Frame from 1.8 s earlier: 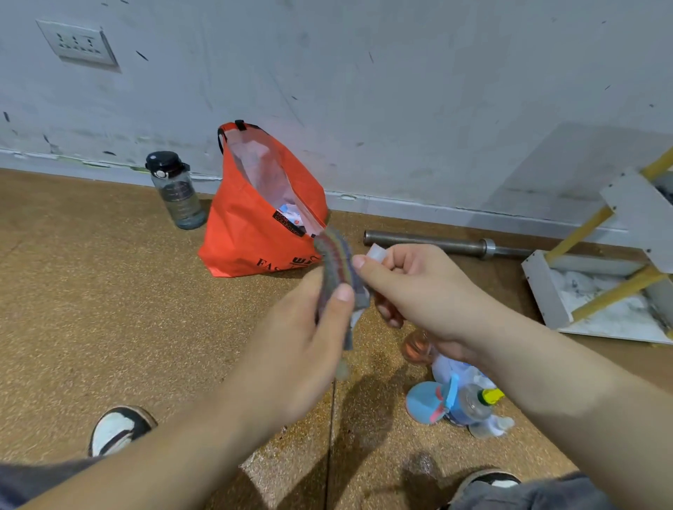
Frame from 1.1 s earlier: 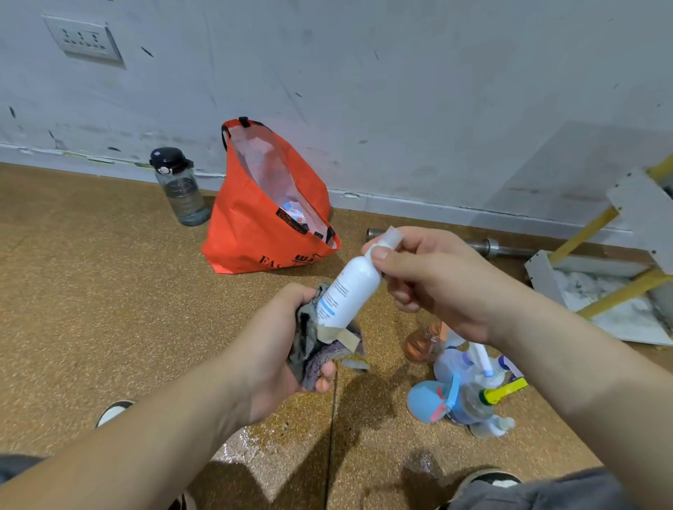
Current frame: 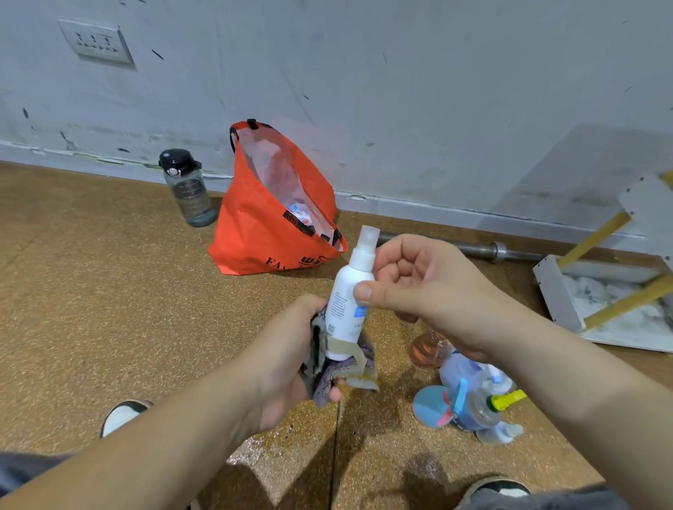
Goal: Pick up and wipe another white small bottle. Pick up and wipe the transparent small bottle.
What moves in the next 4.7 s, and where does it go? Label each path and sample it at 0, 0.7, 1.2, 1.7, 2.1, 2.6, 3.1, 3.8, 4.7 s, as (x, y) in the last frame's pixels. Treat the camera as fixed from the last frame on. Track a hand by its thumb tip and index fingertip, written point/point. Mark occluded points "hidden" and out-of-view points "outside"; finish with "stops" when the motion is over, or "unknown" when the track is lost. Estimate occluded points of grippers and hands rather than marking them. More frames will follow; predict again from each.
gray striped cloth: (328, 363) (341, 298) (371, 359) (416, 361) (404, 356) (391, 359) (389, 366) (301, 379) (298, 351)
small white spray bottle: (350, 300) (363, 307) (416, 325) (487, 344) (452, 351) (433, 367) (437, 371) stops
small transparent spray bottle with purple label: hidden hidden hidden hidden hidden (327, 341) (327, 341) (327, 341) (335, 323)
left hand: (329, 303)/(365, 329) (336, 279)/(360, 303) (379, 321)/(394, 339) (425, 330)/(422, 343) (412, 332)/(406, 339) (394, 341)/(396, 350) (395, 347)/(386, 348) (304, 356)/(302, 364) (289, 328)/(293, 331)
right hand: (352, 301)/(367, 278) (366, 269)/(388, 287) (422, 271)/(436, 295) (514, 306)/(533, 331) (454, 337)/(468, 347) (441, 363)/(442, 363) (460, 373)/(450, 365) (335, 345)/(338, 344) (338, 316)/(347, 317)

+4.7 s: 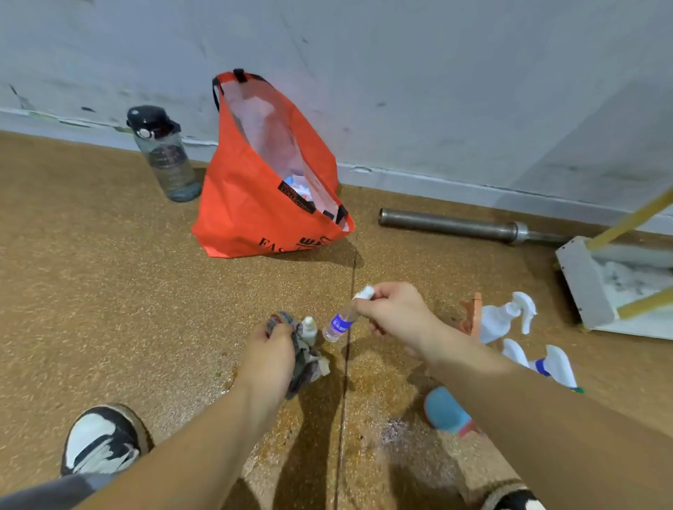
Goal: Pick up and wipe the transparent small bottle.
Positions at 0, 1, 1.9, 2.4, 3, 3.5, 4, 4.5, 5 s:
gray striped cloth: (300, 355) (326, 299) (417, 268) (355, 267) (412, 351) (386, 380) (352, 354) (336, 341) (366, 247)
small transparent spray bottle with purple label: (344, 319) (386, 343) (404, 406) (393, 323) (382, 366) (401, 308) (378, 307) (378, 304) (415, 260)
left hand: (288, 328)/(294, 330) (277, 270)/(288, 312) (414, 295)/(446, 268) (307, 209)/(385, 263) (390, 274)/(432, 313) (371, 309)/(408, 338) (332, 295)/(367, 307) (343, 312)/(362, 328) (348, 267)/(385, 275)
right hand: (349, 311)/(358, 312) (385, 295)/(386, 341) (386, 342)/(398, 368) (409, 282)/(402, 310) (427, 246)/(441, 317) (456, 221)/(457, 285) (437, 246)/(420, 269) (429, 251)/(419, 261) (458, 213)/(473, 262)

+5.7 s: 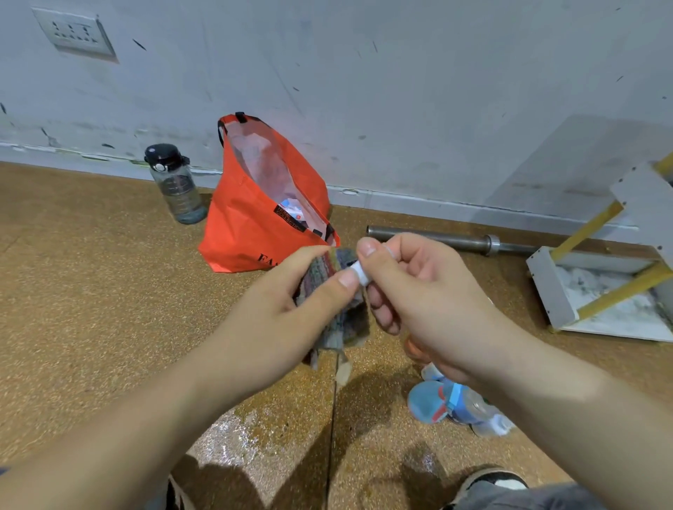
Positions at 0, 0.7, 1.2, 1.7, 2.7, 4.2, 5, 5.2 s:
gray striped cloth: (336, 310) (319, 343) (327, 337) (316, 358) (320, 276) (327, 312) (313, 307) (315, 307)
small transparent spray bottle with purple label: (352, 279) (345, 280) (360, 271) (344, 281) (340, 303) (343, 328) (355, 327) (350, 327)
left hand: (353, 271)/(357, 264) (302, 273)/(315, 305) (328, 272)/(344, 280) (301, 307)/(300, 326) (305, 236)/(335, 231) (328, 269)/(346, 275) (323, 265)/(347, 284) (332, 267)/(352, 272)
right hand: (364, 242)/(373, 268) (362, 250)/(372, 267) (380, 231)/(396, 256) (358, 262)/(363, 269) (335, 307)/(344, 299) (342, 313)/(348, 309) (358, 309)/(328, 313) (341, 311)/(339, 312)

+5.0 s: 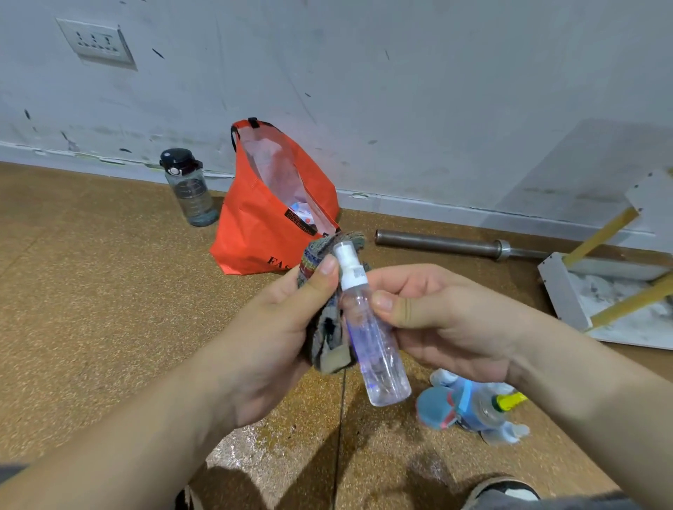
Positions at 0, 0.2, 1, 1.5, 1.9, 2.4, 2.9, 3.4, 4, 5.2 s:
gray striped cloth: (326, 310) (328, 310) (319, 283) (339, 321) (344, 328) (309, 314) (343, 329) (335, 342) (342, 326) (330, 317)
small transparent spray bottle with purple label: (368, 331) (362, 331) (388, 330) (389, 351) (396, 343) (390, 306) (383, 319) (372, 321) (399, 329) (379, 308)
left hand: (337, 269)/(360, 288) (345, 272)/(364, 276) (309, 231)/(342, 243) (349, 304)/(350, 300) (352, 305)/(359, 297) (316, 264)/(329, 294) (353, 298)/(357, 294) (339, 288)/(343, 312) (343, 281)/(350, 279) (322, 261)/(339, 275)
right hand: (371, 313)/(341, 316) (354, 315)/(352, 316) (381, 319)/(365, 317) (367, 334)/(383, 351) (373, 327)/(379, 339) (377, 330)/(380, 306) (366, 333)/(370, 318) (368, 344)/(366, 323) (383, 322)/(378, 318) (360, 319)/(353, 308)

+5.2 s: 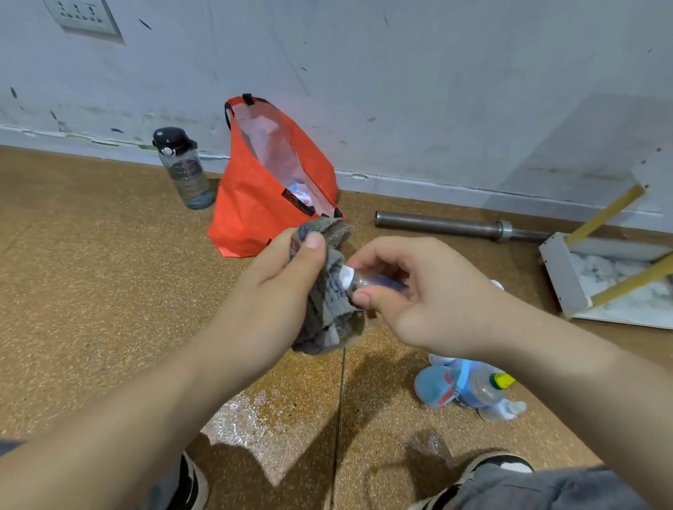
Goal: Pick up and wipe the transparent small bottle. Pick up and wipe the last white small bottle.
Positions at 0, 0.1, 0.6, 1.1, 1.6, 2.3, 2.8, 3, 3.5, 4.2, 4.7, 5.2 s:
gray striped cloth: (326, 292) (323, 289) (326, 292) (286, 270) (337, 324) (351, 264) (409, 358) (434, 379) (427, 414) (383, 397) (311, 385) (241, 356)
small transparent spray bottle with purple label: (376, 283) (378, 279) (372, 271) (375, 296) (353, 271) (373, 258) (453, 300) (539, 361) (480, 430) (461, 429) hidden hidden
left hand: (317, 235)/(335, 250) (307, 231)/(341, 238) (303, 242)/(355, 255) (265, 222)/(315, 233) (329, 265)/(372, 292) (366, 285)/(373, 269) (417, 301)/(444, 337) (442, 325)/(454, 359) (448, 366)/(421, 368) (402, 361)/(381, 360) (350, 364)/(325, 355) (252, 344)/(247, 355)
right hand: (357, 294)/(350, 283) (360, 292)/(355, 280) (369, 285)/(360, 268) (356, 275)/(353, 271) (360, 250)/(358, 251) (361, 245)/(383, 269) (477, 263)/(485, 285) (565, 332)/(575, 352) (497, 427)/(496, 429) (472, 431)/(485, 427) (363, 396)/(372, 409) (304, 318)/(314, 302)

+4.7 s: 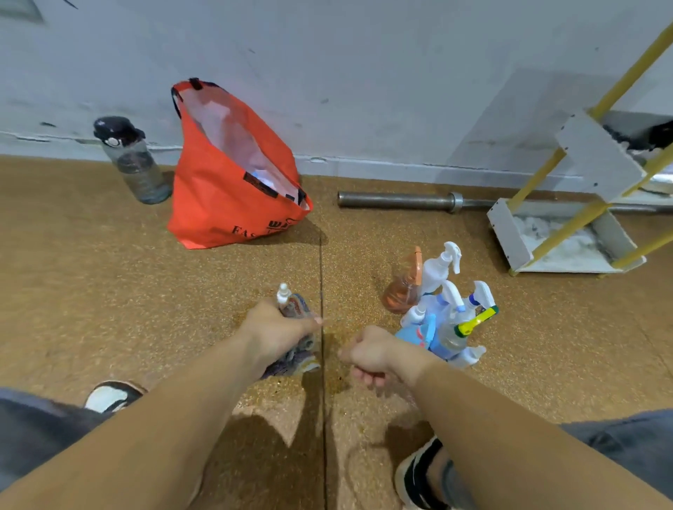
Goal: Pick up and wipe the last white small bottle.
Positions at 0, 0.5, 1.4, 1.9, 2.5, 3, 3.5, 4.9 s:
gray striped cloth: (294, 345) (222, 333) (229, 279) (257, 271) (302, 257) (332, 209) (321, 210) (312, 195)
small white spray bottle: (284, 295) (286, 298) (278, 280) (314, 259) (334, 258) (349, 213) (344, 212) (352, 192)
left hand: (329, 320)/(305, 318) (232, 320)/(228, 331) (217, 262)/(242, 265) unknown
right hand: (344, 355)/(353, 366) (280, 295)/(288, 280) (281, 252)/(281, 260) (320, 185)/(323, 222) (346, 193)/(342, 220) (345, 206)/(332, 218) (342, 216)/(326, 215) (371, 150)/(365, 168)

